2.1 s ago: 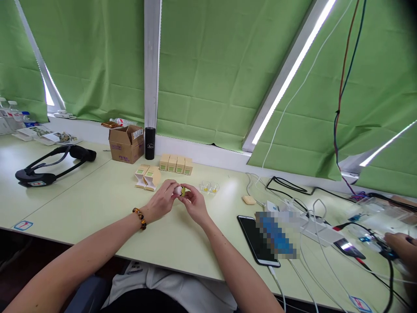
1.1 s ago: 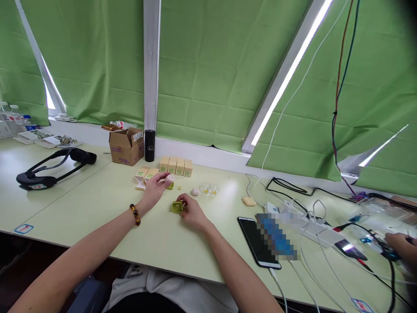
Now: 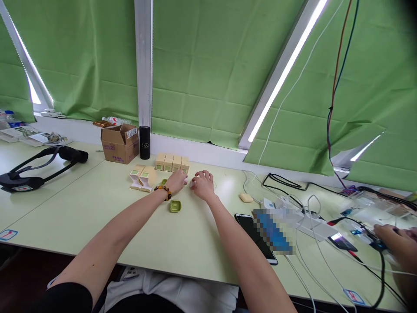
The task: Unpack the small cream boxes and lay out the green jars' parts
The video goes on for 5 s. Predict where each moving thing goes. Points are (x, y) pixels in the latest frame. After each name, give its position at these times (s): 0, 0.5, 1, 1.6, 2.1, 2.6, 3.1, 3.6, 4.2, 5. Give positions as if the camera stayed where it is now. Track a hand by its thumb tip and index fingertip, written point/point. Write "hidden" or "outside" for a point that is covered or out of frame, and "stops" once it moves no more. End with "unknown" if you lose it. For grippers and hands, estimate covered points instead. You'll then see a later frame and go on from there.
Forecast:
green translucent jar shell: (175, 206) (175, 206) (175, 206) (175, 206) (175, 206) (173, 204) (179, 193) (178, 189) (182, 190) (177, 194)
left hand: (185, 181)/(185, 184) (186, 184)/(185, 186) (186, 184)/(185, 186) (186, 185)/(185, 186) (178, 175)/(182, 171) (161, 182)/(165, 178) (170, 198)/(177, 190) (172, 188)/(173, 190) (173, 193)/(176, 182) (171, 192)/(174, 195)
right hand: (195, 185)/(193, 182) (194, 185)/(193, 184) (195, 185)/(194, 183) (194, 188)/(194, 184) (200, 180)/(198, 171) (179, 213)/(173, 200) (178, 197)/(177, 187) (182, 193)/(177, 186) (177, 195)/(180, 183) (174, 199)/(174, 186)

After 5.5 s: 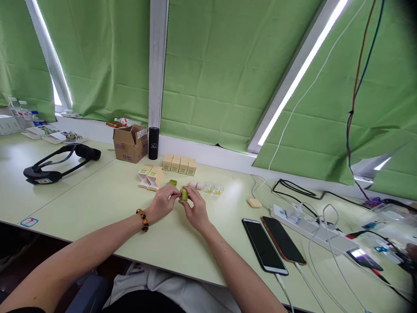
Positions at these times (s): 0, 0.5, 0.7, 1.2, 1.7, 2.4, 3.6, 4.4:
green translucent jar shell: (184, 194) (187, 193) (185, 193) (183, 193) (184, 197) (184, 194) (167, 171) (164, 171)
tiny yellow jar insert: hidden hidden hidden hidden hidden hidden (189, 179) (181, 184)
left hand: (178, 193)/(180, 197) (182, 195)/(183, 181) (183, 197)/(186, 187) (183, 197)/(184, 187) (184, 199)/(187, 191) (183, 197)/(185, 188) (166, 173)/(165, 175) (160, 168)/(160, 173)
right hand: (182, 199)/(181, 187) (188, 199)/(186, 183) (188, 200)/(185, 185) (191, 195)/(185, 191) (189, 195)/(184, 197) (188, 199)/(183, 200) (190, 174)/(190, 177) (185, 183)/(183, 184)

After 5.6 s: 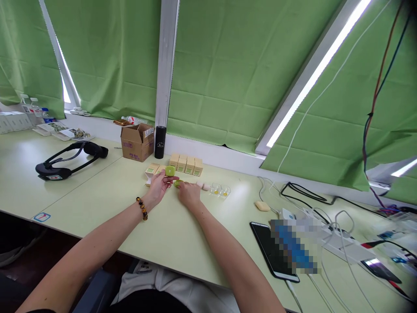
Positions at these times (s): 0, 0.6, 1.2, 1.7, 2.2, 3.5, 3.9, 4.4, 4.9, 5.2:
left hand: (166, 168)/(168, 174) (170, 169)/(168, 172) (179, 179)/(173, 183) (179, 181)/(172, 183) (181, 185)/(184, 177) (190, 183)/(191, 181) (170, 171)/(172, 172) (160, 169)/(160, 172) (166, 179)/(168, 179) (163, 179)/(164, 181)
right hand: (181, 188)/(180, 187) (184, 199)/(182, 198) (185, 204)/(182, 202) (185, 204)/(183, 203) (185, 204)/(182, 203) (185, 205)/(182, 203) (185, 204)/(183, 206) (197, 185)/(194, 185) (204, 173)/(201, 164) (203, 174)/(199, 169)

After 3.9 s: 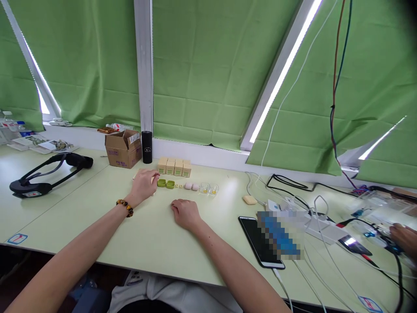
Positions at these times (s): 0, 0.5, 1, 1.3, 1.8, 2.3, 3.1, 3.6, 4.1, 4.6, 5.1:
small cream box with green label: (186, 169) (186, 169) (186, 169) (186, 168) (186, 169) (188, 166) (182, 198) stops
left hand: (157, 175)/(160, 177) (146, 174)/(148, 177) (154, 184)/(156, 184) (151, 184)/(153, 186) (152, 178)/(157, 175) (155, 179)/(161, 174) (184, 206)/(182, 194) (169, 200)/(175, 190) (174, 204)/(176, 190) (183, 208)/(176, 190) (181, 197)/(178, 186)
right hand: (175, 207)/(173, 209) (186, 186)/(183, 187) (192, 174)/(189, 166) (191, 175)/(188, 171) (191, 175)/(187, 170) (193, 168)/(196, 158) (184, 203)/(191, 191) (197, 197)/(197, 192) (192, 200)/(192, 195) (190, 204)/(189, 192) (196, 196)/(196, 189)

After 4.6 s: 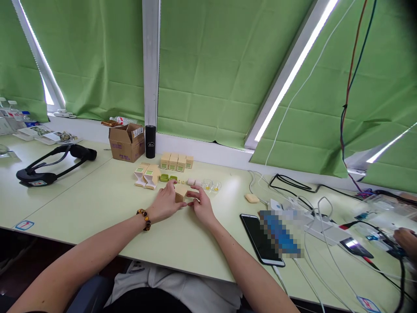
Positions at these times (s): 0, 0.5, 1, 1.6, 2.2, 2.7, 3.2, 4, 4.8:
small cream box with green label: (181, 192) (183, 191) (186, 194) (187, 193) (188, 189) (189, 189) (188, 187) (182, 185) (179, 178)
green jar with lid: hidden hidden hidden hidden (185, 191) (186, 189) (184, 187) (194, 187) (189, 201)
left hand: (185, 203)/(178, 185) (184, 192)/(180, 181) (183, 200)/(188, 187) (185, 199)/(191, 193) (183, 198)/(187, 189) (183, 197)/(189, 182) (179, 193)/(185, 177) (177, 190)/(187, 177) (172, 179)/(175, 167)
right hand: (192, 200)/(191, 187) (198, 192)/(198, 185) (189, 196)/(192, 184) (189, 201)/(194, 182) (204, 187)/(211, 180) (209, 189)/(212, 181) (195, 200)/(191, 200) (201, 186)/(202, 190) (193, 193)/(190, 193)

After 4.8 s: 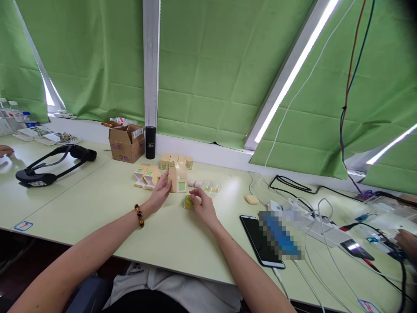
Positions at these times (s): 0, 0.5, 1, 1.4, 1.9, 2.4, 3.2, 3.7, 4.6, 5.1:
small cream box with green label: (179, 179) (184, 191) (189, 187) (188, 187) (185, 190) (184, 191) (188, 189) (187, 190) (190, 186) (190, 185)
left hand: (172, 180)/(175, 168) (177, 185)/(185, 179) (184, 195)/(187, 180) (184, 195)/(187, 180) (183, 197)/(185, 182) (180, 201)/(184, 182) (185, 196)/(187, 179) (183, 197)/(187, 179) (179, 190)/(183, 181) (184, 192)/(186, 186)

